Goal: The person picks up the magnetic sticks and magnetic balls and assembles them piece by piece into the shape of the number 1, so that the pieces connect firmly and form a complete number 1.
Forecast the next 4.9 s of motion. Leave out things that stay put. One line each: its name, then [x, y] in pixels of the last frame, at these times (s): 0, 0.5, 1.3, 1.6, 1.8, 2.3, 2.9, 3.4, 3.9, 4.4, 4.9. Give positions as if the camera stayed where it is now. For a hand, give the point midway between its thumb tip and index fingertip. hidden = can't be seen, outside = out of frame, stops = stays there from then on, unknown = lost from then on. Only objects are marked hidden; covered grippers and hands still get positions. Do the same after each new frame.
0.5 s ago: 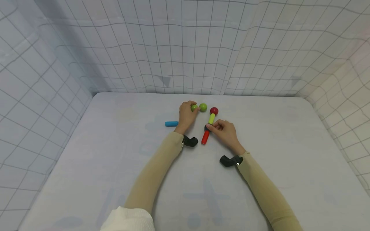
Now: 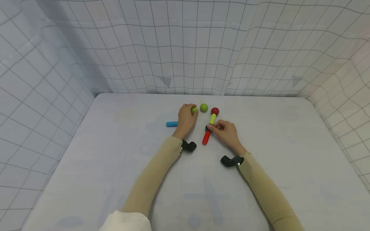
green magnetic ball: [194, 110] [196, 115] [195, 124] [194, 129] [194, 133] [194, 138] [198, 143] [199, 145] [201, 147] [203, 147] [205, 147]
left hand: [191, 108] [192, 113] [191, 123] [190, 129] [190, 132] [190, 138] [193, 144] [195, 146] [196, 147] [198, 148] [201, 149]

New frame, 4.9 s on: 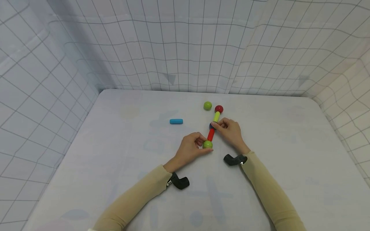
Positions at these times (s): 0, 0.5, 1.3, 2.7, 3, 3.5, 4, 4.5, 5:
green magnetic ball: [208, 145] [208, 144] [208, 145] [212, 136] stops
red magnetic stick: [211, 135] [211, 135] [211, 135] [215, 126] [216, 123] stops
dark blue magnetic ball: [212, 125] [212, 125] [212, 125] [217, 118] [218, 116] stops
yellow-green magnetic stick: [217, 117] [217, 117] [217, 117] [220, 110] [220, 107] stops
red magnetic ball: [219, 109] [219, 109] [219, 109] [221, 102] [221, 100] stops
left hand: [203, 146] [204, 146] [203, 146] [207, 137] [208, 134] [208, 132] [208, 132] [205, 133] [191, 124]

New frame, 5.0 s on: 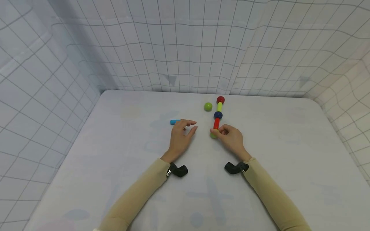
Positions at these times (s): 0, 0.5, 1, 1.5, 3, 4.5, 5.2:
light blue magnetic stick: [175, 122] [175, 122] [180, 124] [186, 130] [205, 142] [213, 143] [213, 144]
left hand: [191, 125] [176, 120] [176, 124] [182, 128] [201, 139] [208, 141] [204, 136]

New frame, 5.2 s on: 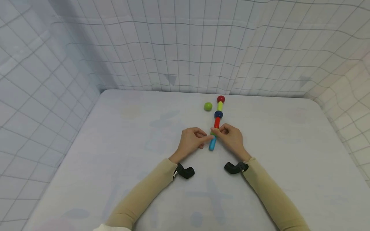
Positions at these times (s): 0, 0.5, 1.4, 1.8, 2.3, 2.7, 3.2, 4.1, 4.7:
green magnetic ball: [208, 107] [208, 107] [204, 109] [199, 115] [198, 130] [201, 143] [205, 148] [207, 151] [212, 157]
left hand: [204, 136] [195, 108] [202, 108] [196, 113] [194, 128] [197, 142] [201, 148] [203, 151] [208, 159]

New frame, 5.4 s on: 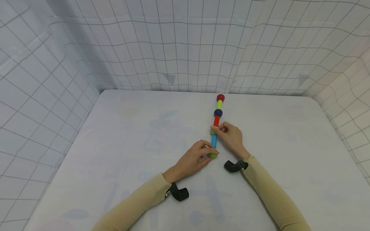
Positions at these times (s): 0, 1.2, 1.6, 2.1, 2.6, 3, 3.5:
red magnetic stick: [217, 121] [217, 121] [217, 121] [217, 121] [216, 121] [213, 121] [209, 120]
dark blue magnetic ball: [218, 113] [218, 113] [218, 113] [218, 113] [217, 114] [215, 113] [209, 112]
yellow-green magnetic stick: [220, 105] [220, 105] [220, 105] [220, 105] [218, 105] [216, 105] [210, 104]
red magnetic ball: [220, 98] [220, 98] [220, 98] [220, 98] [219, 98] [216, 98] [210, 96]

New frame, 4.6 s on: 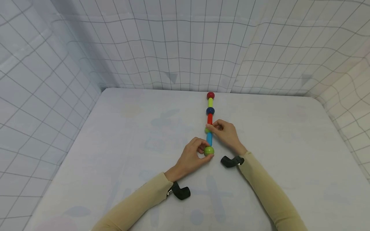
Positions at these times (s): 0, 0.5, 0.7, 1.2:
right hand: [204, 127] [209, 123] stops

